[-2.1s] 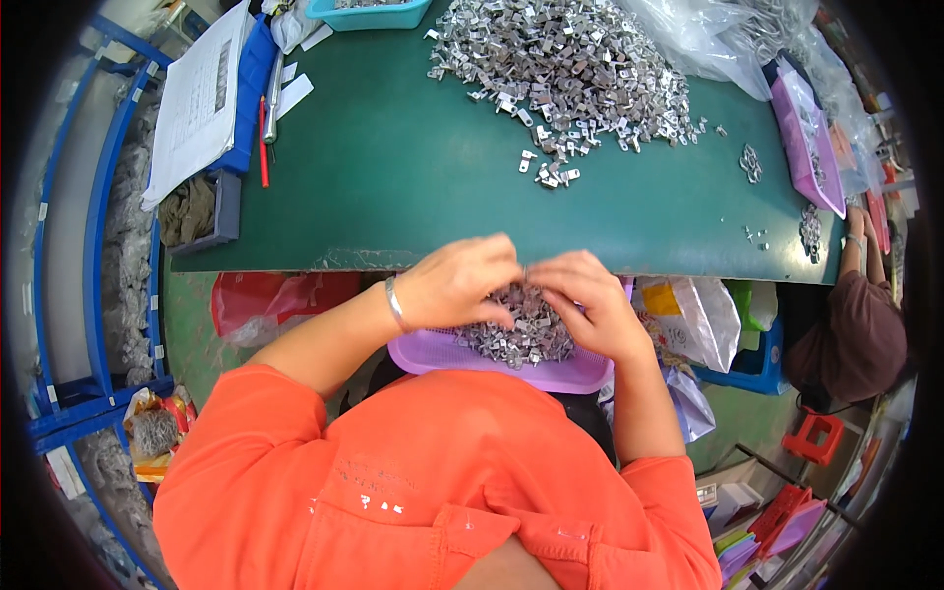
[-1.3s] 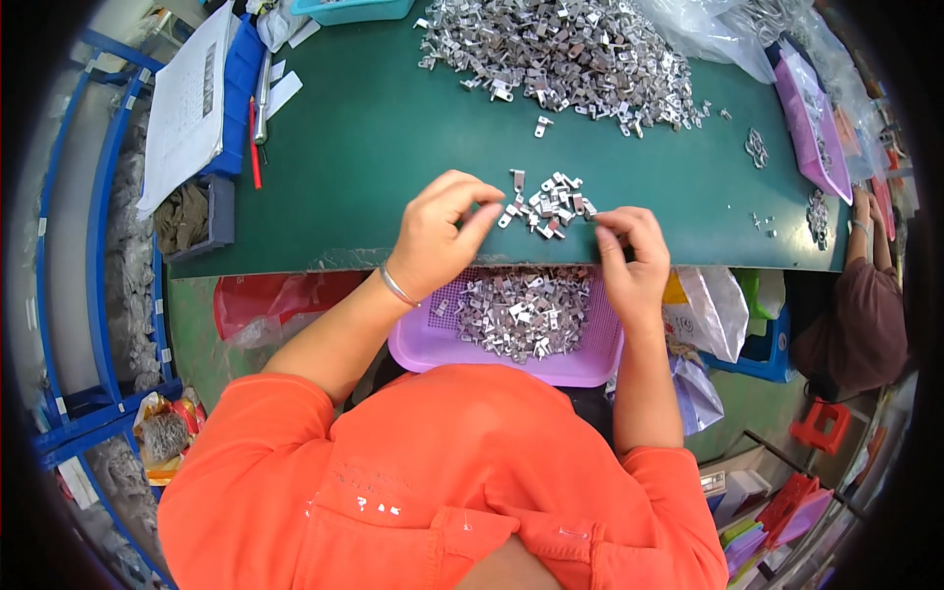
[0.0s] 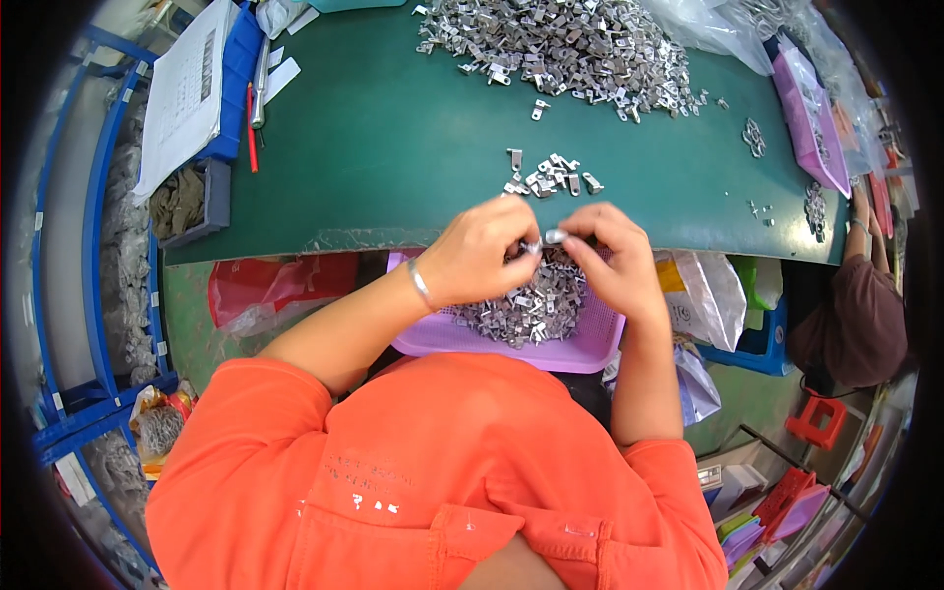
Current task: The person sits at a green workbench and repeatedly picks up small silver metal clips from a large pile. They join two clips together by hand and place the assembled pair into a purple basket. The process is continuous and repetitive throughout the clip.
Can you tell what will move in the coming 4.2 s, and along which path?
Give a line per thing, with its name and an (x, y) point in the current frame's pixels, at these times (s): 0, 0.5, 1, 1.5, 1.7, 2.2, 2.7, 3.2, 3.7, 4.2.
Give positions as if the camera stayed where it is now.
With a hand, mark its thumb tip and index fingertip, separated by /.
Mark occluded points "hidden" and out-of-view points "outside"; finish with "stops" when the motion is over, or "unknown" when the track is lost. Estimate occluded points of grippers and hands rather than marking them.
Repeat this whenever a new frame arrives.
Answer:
silver metal clip: (515, 158) (515, 158) (515, 158) (515, 158) (515, 158) (515, 158) (515, 158) (515, 158) (512, 186) (511, 208)
silver metal clip: hidden hidden hidden (562, 200) (548, 201) (539, 205) stops
left hand: (533, 255)/(531, 239) (546, 206)/(547, 197) (528, 202)/(531, 180) (516, 220)/(523, 213) (507, 218)/(512, 213) (492, 193)/(492, 177) (489, 198)/(486, 188) (487, 168)/(498, 159) (523, 208)/(519, 164) (512, 244)/(522, 181)
right hand: (569, 239)/(569, 224) (579, 233)/(583, 219) (557, 252)/(555, 240) (568, 210)/(572, 203) (564, 206)/(566, 196) (567, 214)/(568, 209) (580, 183)/(587, 172) (579, 165)/(580, 155) (561, 171)/(561, 155) (582, 198)/(576, 171)

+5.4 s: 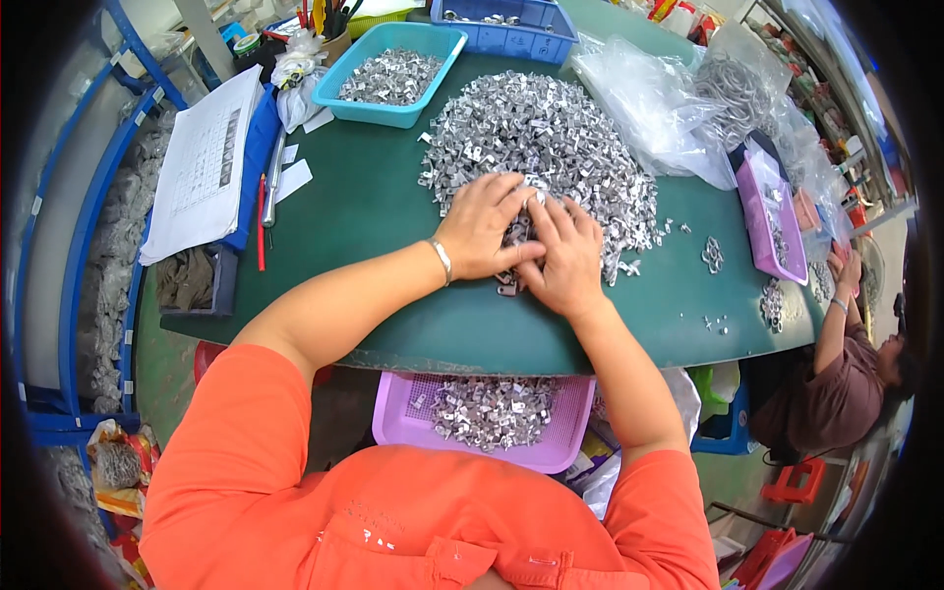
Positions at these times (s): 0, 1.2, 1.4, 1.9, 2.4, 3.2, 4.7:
bunch of silver metal clips: (527, 236) (511, 284) stops
left hand: (537, 251)/(533, 188) (490, 337)/(492, 331) (490, 348)/(493, 333) (488, 356)/(498, 335) (487, 361)/(486, 356) (479, 335)/(479, 315) (489, 388)/(494, 381)
right hand: (526, 252)/(535, 201) (549, 344)/(555, 333) (547, 345)/(553, 335) (521, 358)/(524, 343) (547, 352)/(548, 342) (509, 343)/(514, 329) (523, 370)/(525, 363)

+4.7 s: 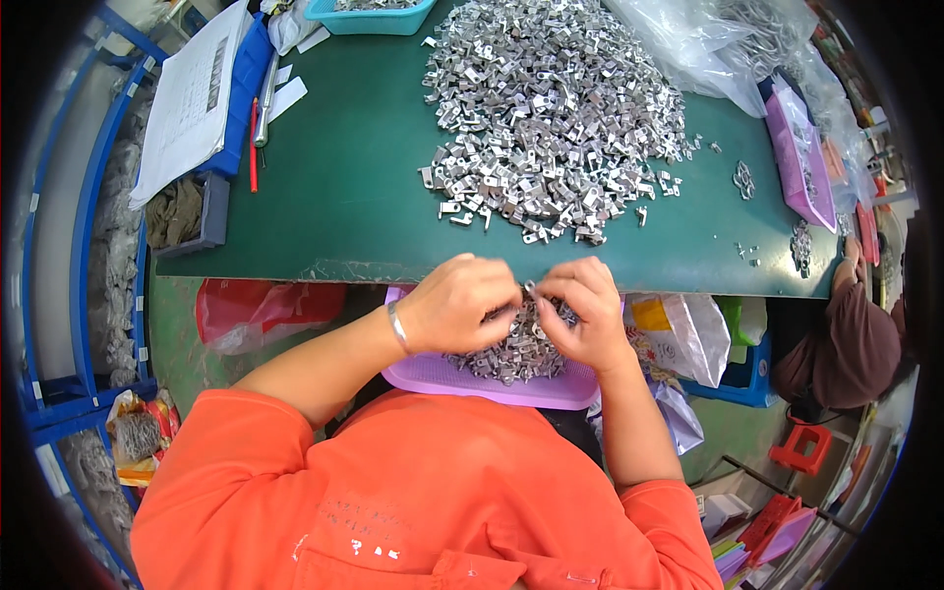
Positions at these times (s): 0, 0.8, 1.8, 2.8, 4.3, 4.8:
left hand: (508, 307)/(514, 298) (523, 301)/(520, 291) (506, 258)/(512, 235) (560, 266)/(566, 251) (523, 256)/(536, 246) (538, 265)/(547, 245)
right hand: (547, 287)/(550, 278) (548, 234)/(558, 219) (553, 279)/(555, 269) (591, 245)/(600, 228) (587, 273)/(590, 255) (571, 233)/(582, 218)

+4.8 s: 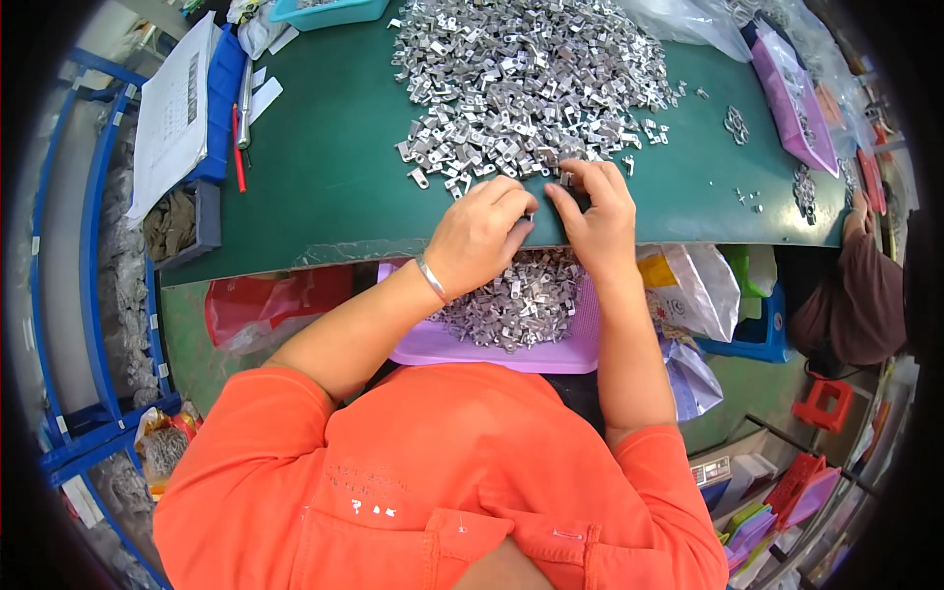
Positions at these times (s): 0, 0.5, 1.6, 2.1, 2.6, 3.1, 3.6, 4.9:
silver metal clip: hidden hidden (545, 220) (568, 222) hidden hidden hidden hidden
left hand: (524, 227)/(530, 205) (516, 193)/(526, 148) (509, 224)/(510, 205) (502, 234)/(502, 224) (488, 226)/(484, 208) (471, 223)/(468, 198) (471, 238)/(468, 228) (485, 226)/(489, 210)
right hand: (555, 190)/(564, 174) (562, 178)/(563, 147) (548, 231)/(557, 217) (577, 223)/(576, 229) (570, 202)/(574, 189) (515, 223)/(516, 212) (494, 257)/(498, 251) (537, 206)/(542, 190)

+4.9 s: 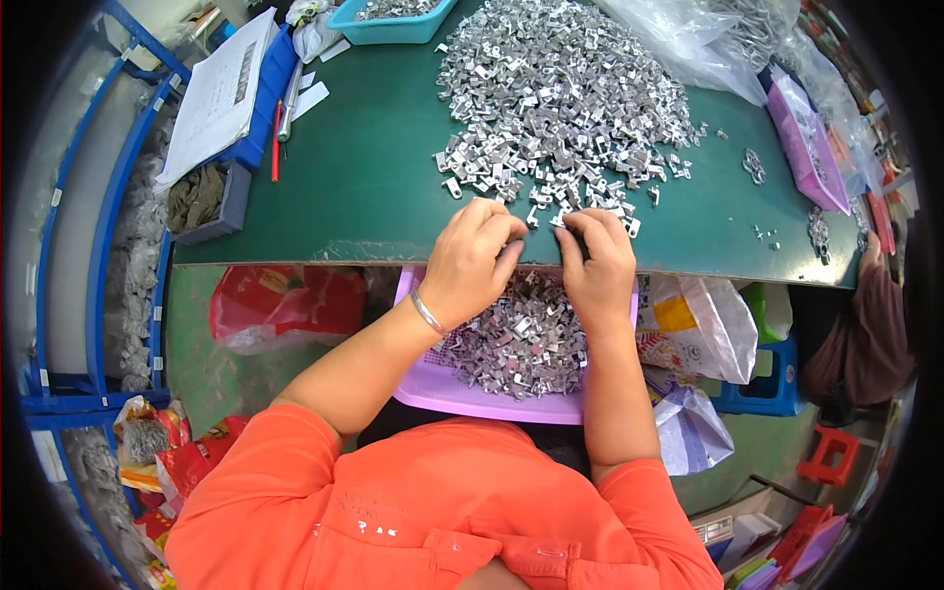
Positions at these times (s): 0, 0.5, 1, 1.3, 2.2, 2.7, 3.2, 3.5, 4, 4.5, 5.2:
left hand: (512, 246)/(518, 229) (531, 259)/(540, 237) (519, 251)/(524, 214) (526, 256)/(529, 217) (488, 225)/(500, 219) (515, 249)/(518, 238) (503, 245)/(509, 238) (515, 237)/(516, 207) (500, 232)/(508, 219) (498, 241)/(509, 225) (507, 258)/(503, 245)
right hand: (565, 232)/(571, 215) (557, 255)/(563, 245) (551, 239)/(542, 216) (621, 235)/(617, 218) (573, 251)/(570, 246) (556, 263)/(549, 250) (569, 237)/(565, 232) (537, 228)/(541, 214) (528, 204)/(516, 182) (565, 241)/(566, 228) (532, 227)/(530, 204)

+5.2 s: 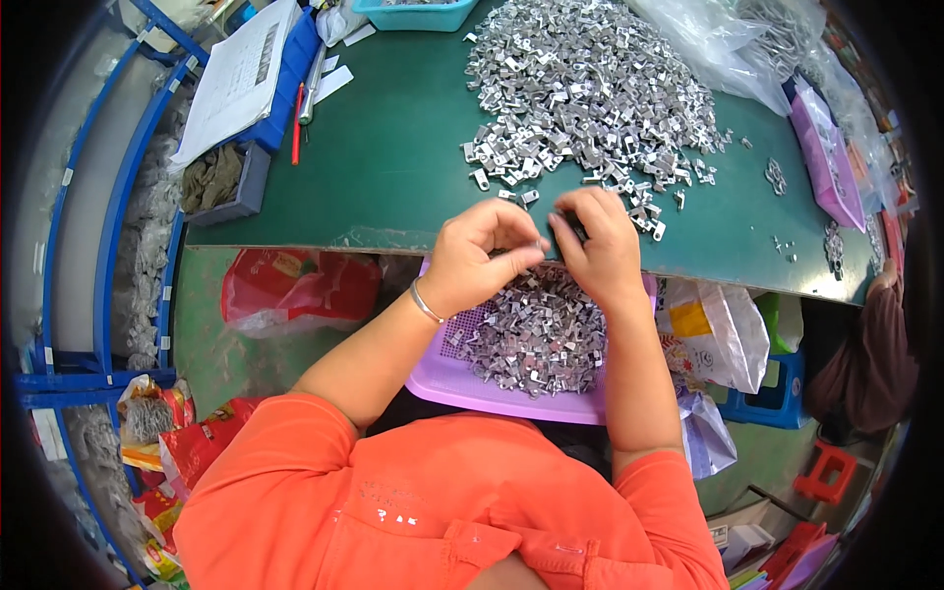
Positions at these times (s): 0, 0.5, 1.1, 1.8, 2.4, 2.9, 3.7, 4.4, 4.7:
silver metal clip: hidden hidden hidden hidden hidden hidden hidden (588, 196) (581, 215)
left hand: (532, 253)/(529, 240) (512, 221)/(512, 205) (533, 263)/(533, 265) (554, 218)/(549, 180) (545, 252)/(552, 245) (542, 255)/(558, 257) (546, 200)/(552, 195) (557, 212)/(552, 204) (532, 182)/(534, 177)
right hand: (557, 223)/(557, 200) (540, 227)/(543, 207) (614, 228)/(616, 205) (591, 248)/(594, 226) (578, 266)/(573, 252) (635, 208)/(630, 191) (616, 225)/(615, 219) (589, 212)/(596, 201) (585, 217)/(590, 208)

